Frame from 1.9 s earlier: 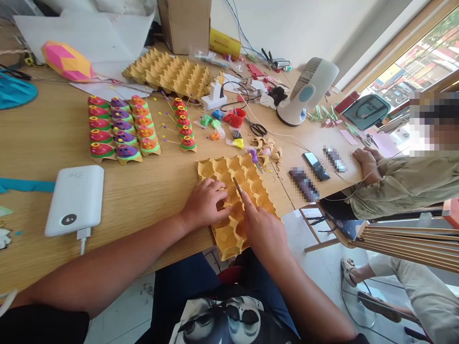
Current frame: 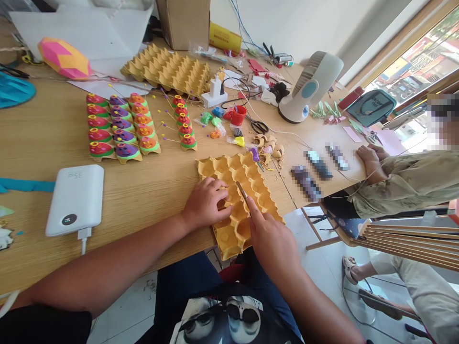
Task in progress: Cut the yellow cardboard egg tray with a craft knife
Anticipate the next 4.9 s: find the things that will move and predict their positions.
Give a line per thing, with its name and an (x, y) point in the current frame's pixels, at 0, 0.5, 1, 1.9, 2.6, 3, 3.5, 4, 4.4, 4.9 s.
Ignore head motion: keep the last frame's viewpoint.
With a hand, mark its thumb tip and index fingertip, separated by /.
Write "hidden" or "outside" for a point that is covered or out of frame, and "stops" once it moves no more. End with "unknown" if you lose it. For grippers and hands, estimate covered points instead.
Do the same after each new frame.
right hand: (254, 222)/(249, 198) (258, 224)/(249, 198) (259, 219)/(251, 194) (258, 217)/(251, 193) (257, 218)/(251, 196) (256, 218)/(250, 195) (256, 218)/(249, 194) (258, 225)/(249, 199) (260, 221)/(256, 199) (249, 205)/(251, 201)

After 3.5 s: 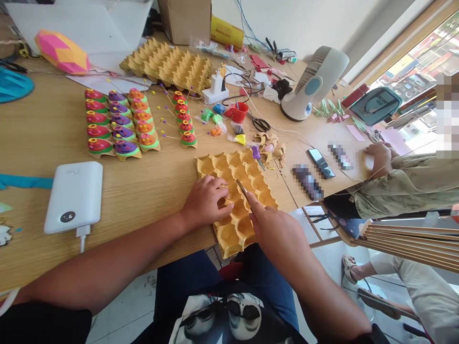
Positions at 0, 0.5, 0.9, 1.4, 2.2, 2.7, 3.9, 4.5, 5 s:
right hand: (256, 218)/(249, 193) (258, 225)/(249, 198) (260, 221)/(257, 198) (250, 205)/(252, 200) (254, 218)/(248, 197) (249, 215)/(246, 195) (252, 216)/(248, 196) (255, 223)/(249, 201) (261, 227)/(253, 206)

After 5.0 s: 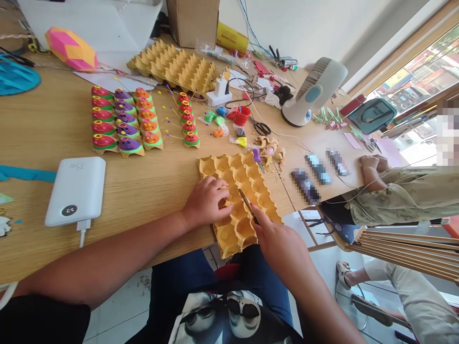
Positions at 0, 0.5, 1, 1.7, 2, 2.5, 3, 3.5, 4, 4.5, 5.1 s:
right hand: (259, 227)/(252, 207) (256, 221)/(252, 201) (257, 210)/(252, 193) (260, 211)/(252, 190) (259, 212)/(253, 191) (259, 214)/(252, 192) (260, 217)/(253, 195) (259, 219)/(252, 196) (264, 219)/(257, 197) (259, 217)/(254, 196) (259, 218)/(254, 197)

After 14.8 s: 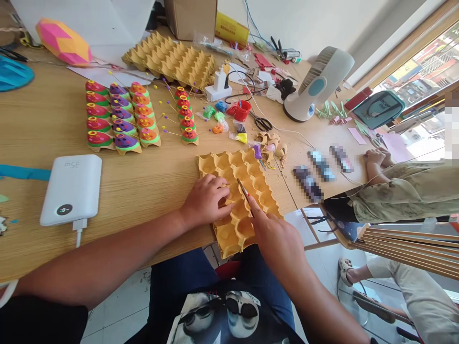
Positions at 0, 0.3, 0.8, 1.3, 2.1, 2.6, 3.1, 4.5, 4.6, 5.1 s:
craft knife: (245, 194) (242, 189) (242, 190) (242, 188) (257, 193) (244, 182) (242, 180) stops
right hand: (258, 221)/(249, 196) (255, 216)/(248, 191) (255, 220)/(247, 193) (252, 214)/(247, 192) (268, 218)/(261, 195) (252, 200)/(248, 178) (249, 199)/(246, 178) (249, 200)/(247, 179) (247, 201)/(245, 178) (248, 204)/(244, 179)

